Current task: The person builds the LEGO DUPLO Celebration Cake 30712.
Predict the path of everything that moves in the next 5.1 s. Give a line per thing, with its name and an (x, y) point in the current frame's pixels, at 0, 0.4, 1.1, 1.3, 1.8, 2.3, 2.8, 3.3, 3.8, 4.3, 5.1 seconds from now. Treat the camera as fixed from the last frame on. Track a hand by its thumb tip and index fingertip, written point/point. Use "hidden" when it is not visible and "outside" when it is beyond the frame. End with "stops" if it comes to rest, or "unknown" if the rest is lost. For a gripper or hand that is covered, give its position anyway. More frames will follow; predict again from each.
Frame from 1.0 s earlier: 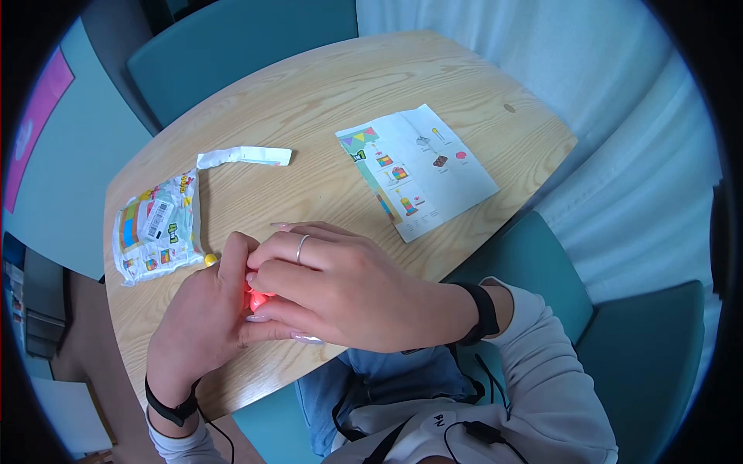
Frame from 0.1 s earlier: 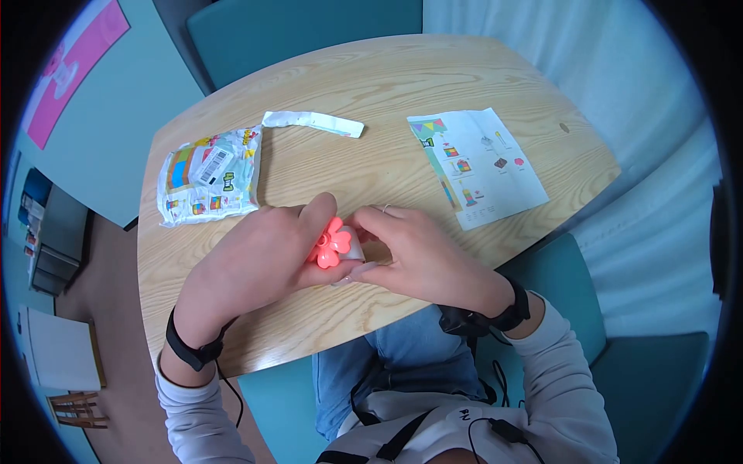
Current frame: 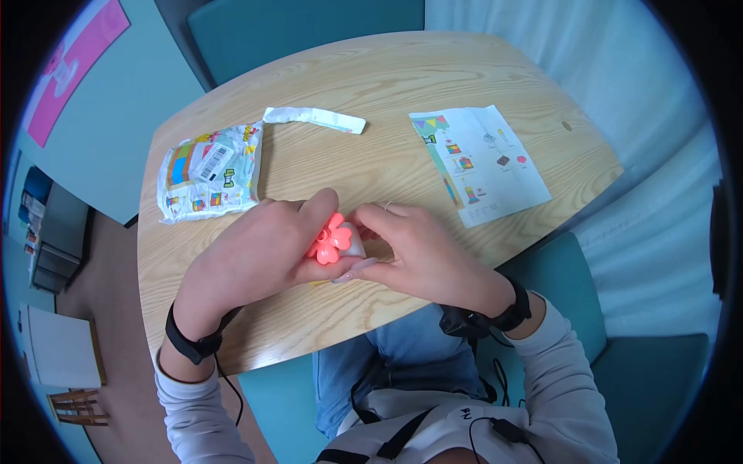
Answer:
coral pink flower piece: (329, 239) (325, 237) (325, 238) (330, 252) (332, 244) (324, 247) (277, 194) (302, 207) (334, 259) (346, 260) hidden
white rounded brick: (353, 241) (350, 241) (350, 241) (355, 250) (355, 245) (348, 247) (305, 203) (322, 220) (310, 216) stops
multicolored brick stack with brown top: (367, 244) (364, 248) (333, 272) hidden hidden hidden (331, 263) (334, 264) (353, 258) (356, 252) (369, 262)
left hand: (360, 267)/(316, 223) (360, 271)/(318, 223) (354, 270)/(314, 226) (358, 280)/(317, 234) (362, 270)/(314, 231) (357, 268)/(316, 233) (315, 217)/(282, 199) (321, 227)/(303, 197) (359, 307)/(335, 235) (360, 265)/(322, 216) (362, 240)/(336, 235)
right hand: (346, 278)/(359, 231) (344, 279)/(357, 233) (349, 276)/(352, 236) (356, 280)/(349, 238) (360, 274)/(350, 240) (353, 277)/(343, 241) (347, 283)/(337, 240) (348, 284)/(336, 234) (359, 279)/(350, 236) (359, 277)/(350, 241) (358, 282)/(360, 249)

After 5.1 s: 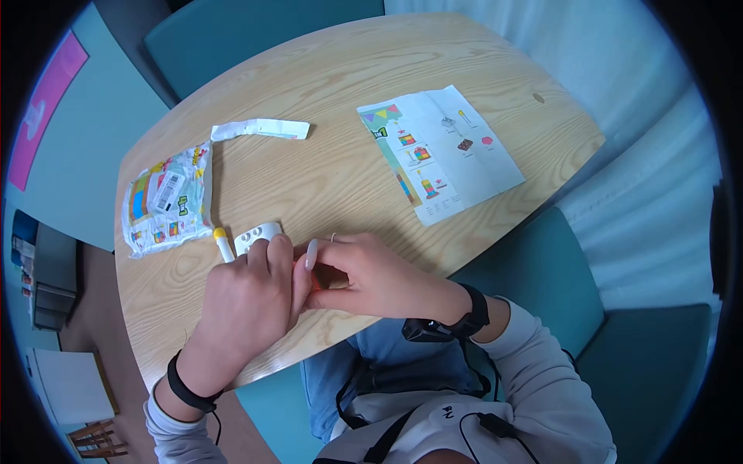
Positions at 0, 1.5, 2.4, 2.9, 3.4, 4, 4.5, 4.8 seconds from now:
coral pink flower piece: hidden (268, 246) (288, 265) (350, 177) (342, 175) stops
multicolored brick stack with brown top: (318, 278) (296, 271) (303, 266) (348, 197) (331, 207) stops
white candle piece with yellow flame: (223, 244) (223, 244) (223, 244) (223, 244) (223, 244) (249, 204) (252, 219) (245, 219)
left hand: (305, 259)/(277, 257) (296, 254)/(274, 238) (302, 275)/(272, 253) (228, 251)/(212, 210) (168, 197)/(176, 191) (214, 239)/(212, 215) (249, 252)/(244, 222) (248, 255)/(243, 226)
right hand: (306, 302)/(306, 267) (296, 297)/(298, 248) (298, 300)/(309, 259) (363, 195)/(376, 149) (214, 263)/(209, 245) (238, 213)/(244, 195) (248, 227)/(246, 215) (240, 222)/(237, 212)

